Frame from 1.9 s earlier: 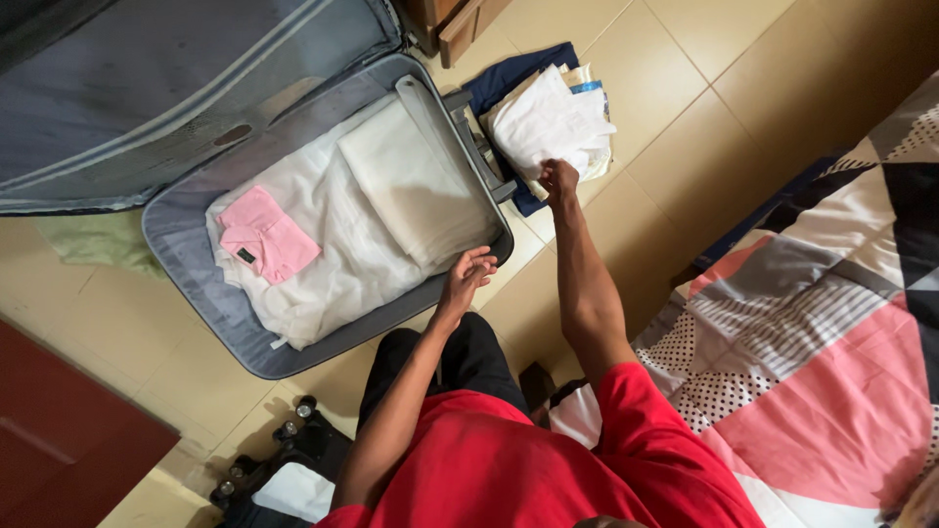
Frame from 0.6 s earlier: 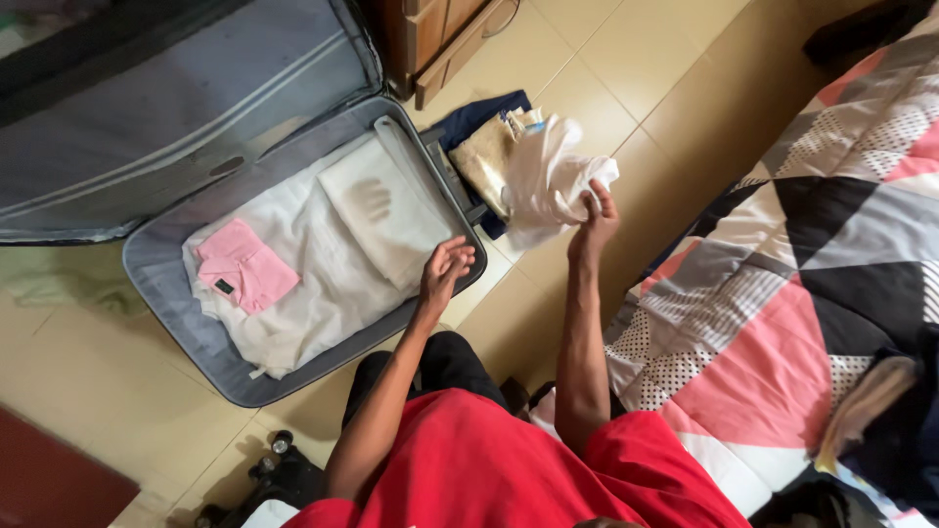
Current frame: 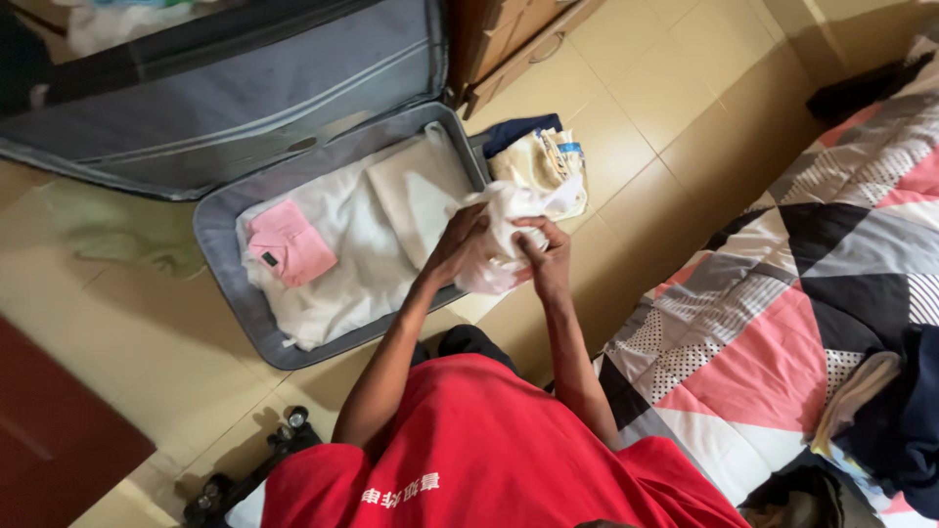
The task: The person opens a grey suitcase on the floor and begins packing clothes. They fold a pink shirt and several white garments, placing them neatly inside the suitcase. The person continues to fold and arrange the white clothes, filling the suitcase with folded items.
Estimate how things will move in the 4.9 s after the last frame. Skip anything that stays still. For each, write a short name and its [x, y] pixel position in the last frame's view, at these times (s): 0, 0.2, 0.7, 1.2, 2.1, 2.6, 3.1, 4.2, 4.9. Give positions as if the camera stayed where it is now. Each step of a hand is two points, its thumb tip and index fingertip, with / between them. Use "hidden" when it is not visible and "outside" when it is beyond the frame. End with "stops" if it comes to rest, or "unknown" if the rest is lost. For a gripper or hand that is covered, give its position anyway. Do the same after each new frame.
white button-up shirt: [506, 232] [469, 260] [409, 272] [378, 230] [390, 236] [422, 195] [455, 195] [406, 257] [440, 267]
left hand: [485, 223]/[488, 204] [421, 241]/[452, 237] [374, 250]/[391, 238] [351, 241]/[361, 213] [309, 233]/[325, 212] [362, 234]/[355, 220] [352, 257]/[350, 241] [428, 299]/[442, 287] [414, 233]/[401, 201]
right hand: [518, 239]/[517, 228] [451, 269]/[447, 253] [442, 345]/[418, 335] [457, 280]/[467, 238] [502, 223]/[508, 222] [586, 134]/[595, 124] [589, 110]/[583, 107] [443, 233]/[439, 232] [494, 246]/[492, 240]

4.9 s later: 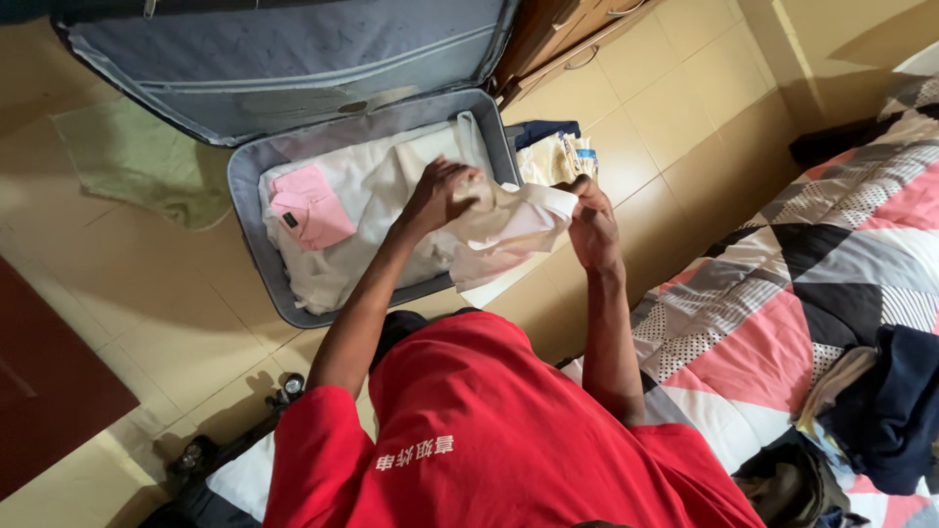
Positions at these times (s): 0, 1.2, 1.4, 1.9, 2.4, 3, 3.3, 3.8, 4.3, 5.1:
white button-up shirt: [506, 227] [471, 203] [482, 190] [501, 187] [489, 189] [486, 186] [463, 187] [447, 210] [488, 218] [483, 228]
left hand: [476, 198]/[471, 165] [395, 176]/[395, 193] [397, 176]/[398, 187] [451, 201]/[446, 152] [433, 196]/[432, 143] [453, 188]/[455, 133] [434, 187]/[428, 132] [396, 200]/[367, 167] [519, 219]/[512, 212] [490, 202]/[490, 202]
right hand: [575, 206]/[571, 202] [526, 204]/[524, 201] [566, 194]/[567, 192] [563, 207]/[547, 202] [536, 234]/[522, 219] [476, 250]/[475, 219] [462, 251]/[461, 235] [505, 257]/[508, 243] [526, 249]/[531, 233] [531, 239]/[539, 230]

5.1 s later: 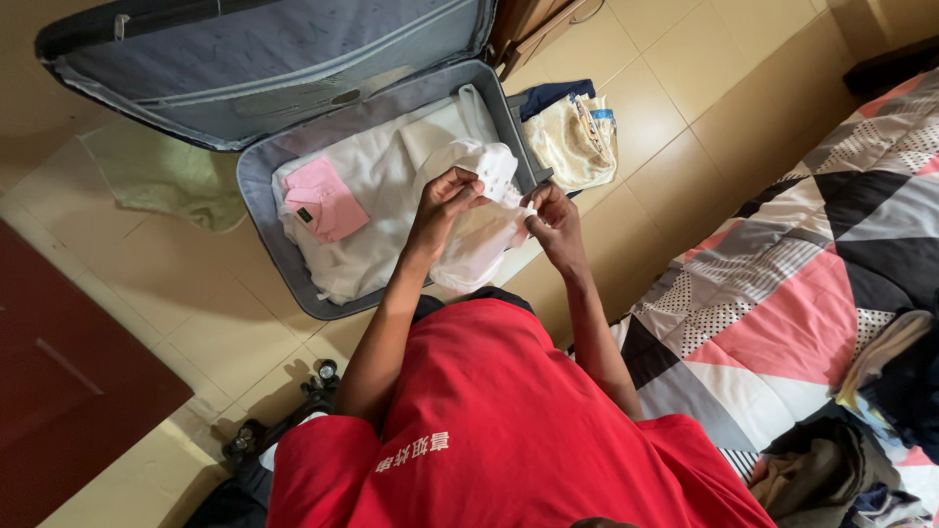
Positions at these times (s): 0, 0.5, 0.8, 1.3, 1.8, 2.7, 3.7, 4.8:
white button-up shirt: [475, 213] [475, 230] [455, 210] [445, 203] [441, 199] [454, 199] [457, 197] [450, 207]
left hand: [478, 185]/[479, 185] [478, 203]/[478, 204] [464, 189]/[467, 190] [470, 195]/[472, 194] [465, 195]/[460, 194] [476, 199]/[482, 193] [483, 203]/[485, 195] [480, 213]/[484, 208]
right hand: [527, 219]/[535, 209] [532, 207]/[541, 201] [526, 224]/[522, 201] [474, 227]/[471, 208] [485, 216]/[490, 213] [489, 208]/[494, 201] [497, 202]/[494, 199] [493, 214]/[489, 215]

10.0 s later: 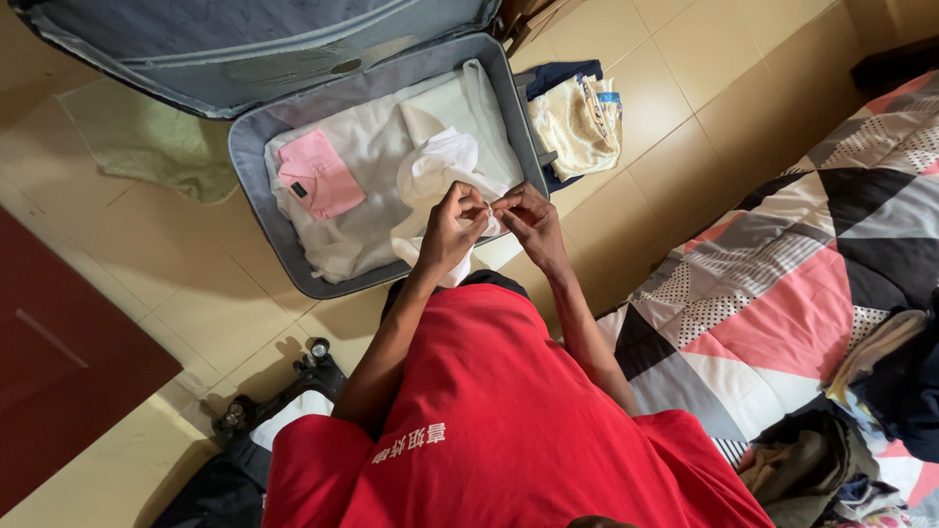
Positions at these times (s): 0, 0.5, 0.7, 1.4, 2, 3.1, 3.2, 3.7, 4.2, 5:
white button-up shirt: [440, 191] [443, 185] [441, 185] [436, 192] [438, 189] [429, 173] [423, 177] [418, 194] [413, 178] [469, 206]
left hand: [487, 212]/[476, 199] [489, 209]/[477, 197] [491, 210]/[476, 200] [488, 213]/[473, 199] [477, 218]/[483, 195] [437, 199]/[436, 152] [410, 191]/[400, 142] [380, 203]/[372, 152] [389, 223]/[381, 174] [386, 243]/[377, 211]
right hand: [498, 213]/[494, 208] [497, 217]/[494, 205] [497, 217]/[493, 205] [498, 211]/[494, 205] [485, 216]/[489, 173] [463, 220]/[468, 209] [470, 224]/[481, 217] [456, 236]/[444, 239] [445, 187]/[422, 185] [572, 150]/[578, 148]

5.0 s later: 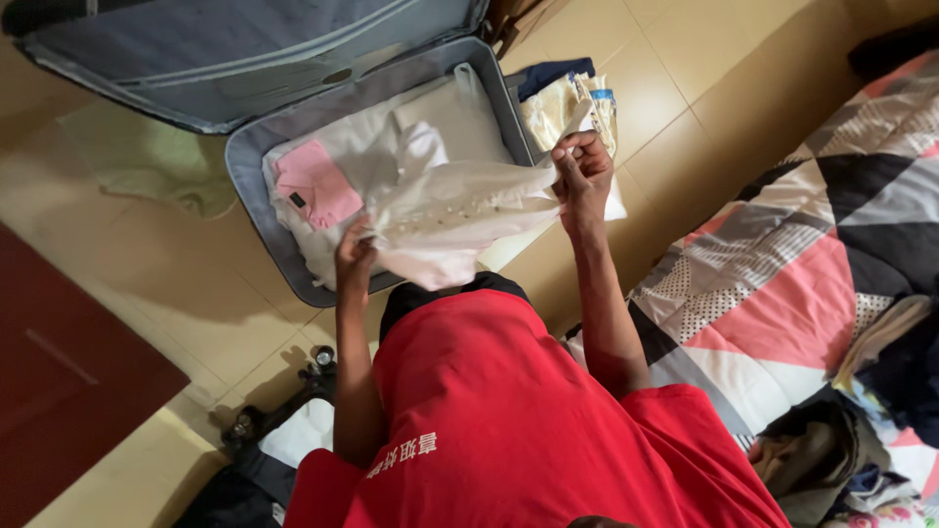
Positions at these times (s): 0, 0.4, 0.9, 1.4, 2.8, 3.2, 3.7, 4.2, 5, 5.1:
white button-up shirt: [458, 210] [495, 194] [499, 198] [485, 207] [465, 170] stops
left hand: [378, 250]/[368, 218] [496, 203]/[484, 158] [493, 168]/[494, 165] [529, 209]/[529, 182] [466, 159]/[471, 157] [460, 159]/[469, 156] [467, 155]/[476, 161] [466, 159]/[474, 160] [485, 180]/[453, 152] [484, 179]/[455, 155]
right hand: [557, 148]/[563, 146] [520, 165]/[528, 167] [611, 164]/[584, 154] [588, 128]/[553, 122] [512, 180]/[509, 185] [503, 178]/[507, 168] [492, 190]/[491, 180] [495, 192]/[493, 178] [503, 190]/[501, 174] [502, 191]/[502, 176]

